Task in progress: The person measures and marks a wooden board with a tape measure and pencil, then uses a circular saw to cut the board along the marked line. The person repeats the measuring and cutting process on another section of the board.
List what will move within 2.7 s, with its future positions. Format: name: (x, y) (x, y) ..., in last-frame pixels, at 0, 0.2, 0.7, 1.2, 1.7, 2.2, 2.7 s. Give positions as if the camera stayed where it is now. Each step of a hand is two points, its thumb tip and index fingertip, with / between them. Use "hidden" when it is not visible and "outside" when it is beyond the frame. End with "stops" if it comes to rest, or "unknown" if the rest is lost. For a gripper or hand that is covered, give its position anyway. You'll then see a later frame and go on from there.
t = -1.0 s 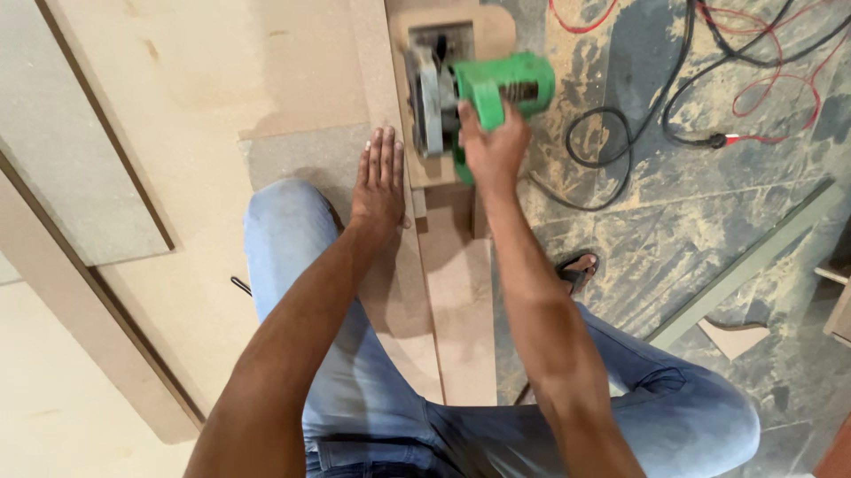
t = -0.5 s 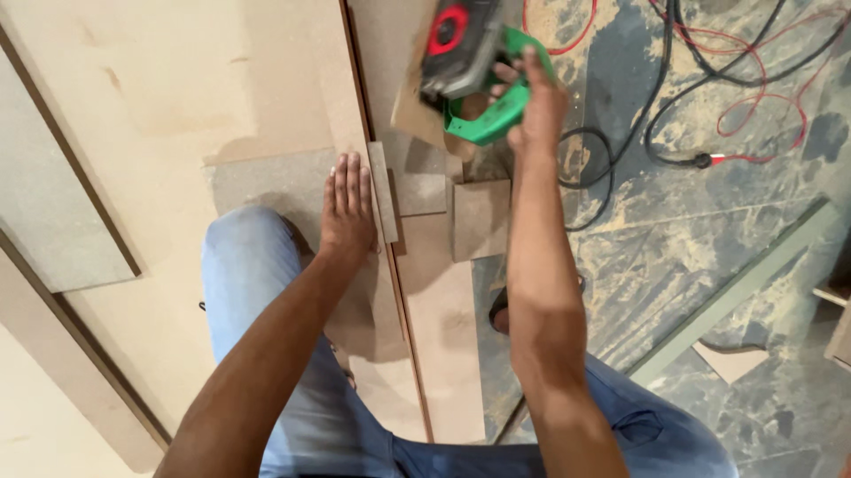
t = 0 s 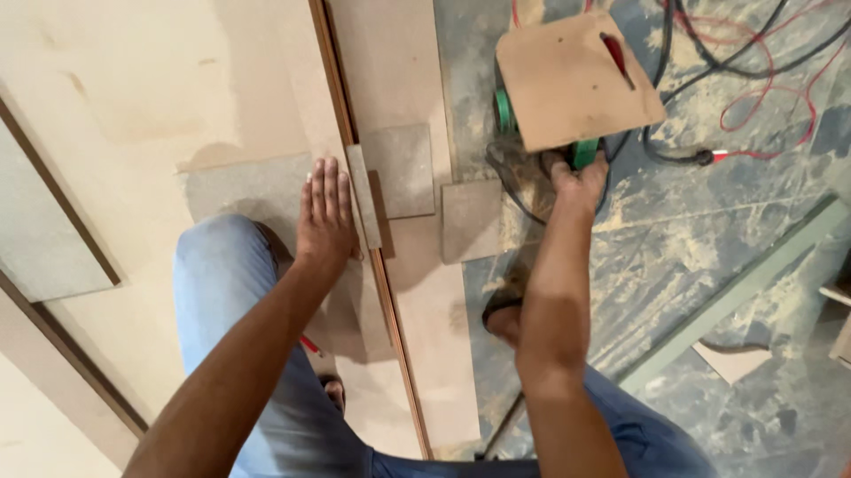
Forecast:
green circular saw: (569, 93) (537, 163) stops
long narrow wooden strip: (320, 109) (320, 109) (385, 200) (477, 174) (453, 190) stops
grey rectangular board: (271, 199) (271, 199) (271, 199) (326, 179) (327, 181) (284, 104) (92, 110)
left hand: (359, 251)/(339, 172) (357, 238)/(339, 164) (374, 190)/(367, 148) (222, 222)/(213, 191) (211, 224)/(207, 181) (142, 184)/(148, 143) outside
right hand: (601, 139)/(588, 123) (585, 163)/(568, 154) (390, 289)/(419, 266) (474, 247)/(497, 229) (426, 229)/(422, 214) (306, 179)/(328, 142) (317, 213)/(243, 168)

